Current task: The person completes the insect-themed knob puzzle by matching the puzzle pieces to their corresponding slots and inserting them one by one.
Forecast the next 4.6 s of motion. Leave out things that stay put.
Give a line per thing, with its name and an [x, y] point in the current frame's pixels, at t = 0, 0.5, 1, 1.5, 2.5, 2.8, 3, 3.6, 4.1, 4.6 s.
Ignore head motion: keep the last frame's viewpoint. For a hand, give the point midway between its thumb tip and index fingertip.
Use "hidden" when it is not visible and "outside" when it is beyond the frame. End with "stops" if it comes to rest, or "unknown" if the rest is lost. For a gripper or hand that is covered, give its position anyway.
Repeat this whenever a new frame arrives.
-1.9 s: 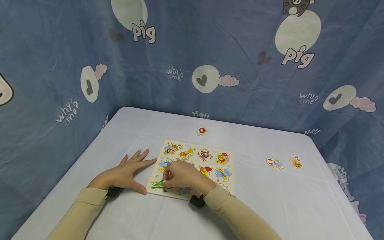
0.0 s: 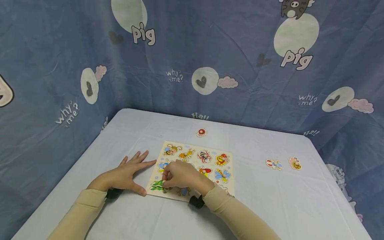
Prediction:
right hand: [159, 183] [158, 184] [157, 185] [157, 187] [176, 170] [188, 163] [197, 158] [229, 152] [250, 155] [265, 160]

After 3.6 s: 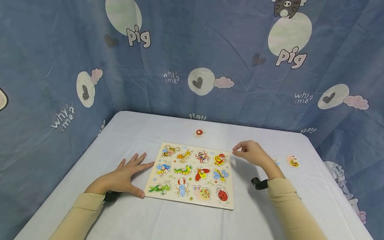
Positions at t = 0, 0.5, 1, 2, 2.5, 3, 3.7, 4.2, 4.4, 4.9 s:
blue stag beetle puzzle piece: [277, 163] [277, 163] [277, 163] [271, 161] [270, 162] [270, 163] [264, 163] [254, 163] [250, 164] [242, 166]
right hand: [227, 152] [248, 154] [263, 159] [266, 161] [266, 162] [265, 164] [258, 163] [248, 164] [245, 164] [236, 166]

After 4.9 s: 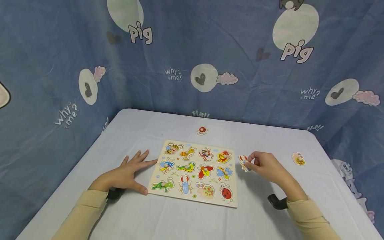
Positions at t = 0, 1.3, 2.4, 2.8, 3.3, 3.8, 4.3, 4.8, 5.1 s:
blue stag beetle puzzle piece: [245, 163] [219, 170] [196, 179] [186, 185] stops
right hand: [240, 163] [215, 170] [191, 179] [183, 184] [180, 186] [180, 187] [187, 179] [215, 159] [232, 153]

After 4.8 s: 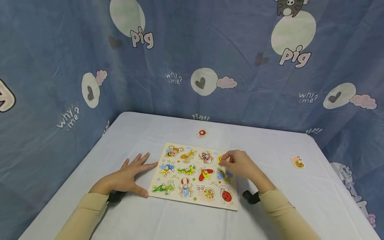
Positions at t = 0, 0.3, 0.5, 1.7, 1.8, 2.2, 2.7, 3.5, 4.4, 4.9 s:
pink and yellow snail puzzle piece: [298, 162] [298, 162] [298, 162] [297, 163] [298, 163] [297, 163] [297, 162] [296, 161] [284, 158] [266, 155]
right hand: [216, 162] [232, 155] [246, 154] [295, 160] [295, 161] [293, 163] [293, 163] [293, 164] [280, 159] [260, 156]

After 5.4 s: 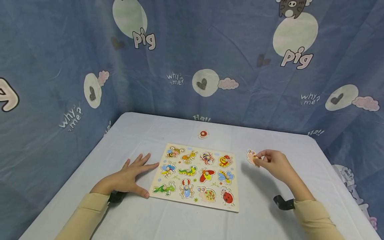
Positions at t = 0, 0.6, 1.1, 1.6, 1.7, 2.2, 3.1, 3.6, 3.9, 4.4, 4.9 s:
pink and yellow snail puzzle piece: [253, 157] [238, 165] [225, 177] [214, 186] [211, 188] [207, 193] stops
right hand: [248, 159] [236, 167] [222, 178] [212, 186] [210, 188] [205, 193] [202, 196] [202, 195] [202, 195] [202, 195] [206, 172]

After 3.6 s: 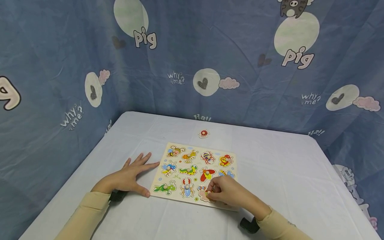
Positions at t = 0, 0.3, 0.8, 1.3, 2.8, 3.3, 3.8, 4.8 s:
red ladybug puzzle piece: [204, 133] [204, 133] [204, 133] [204, 133] [204, 133] [205, 135] [213, 136] [234, 147]
right hand: [202, 195] [203, 195] [203, 195] [206, 172] [198, 135] [199, 136] [208, 136] [227, 147]

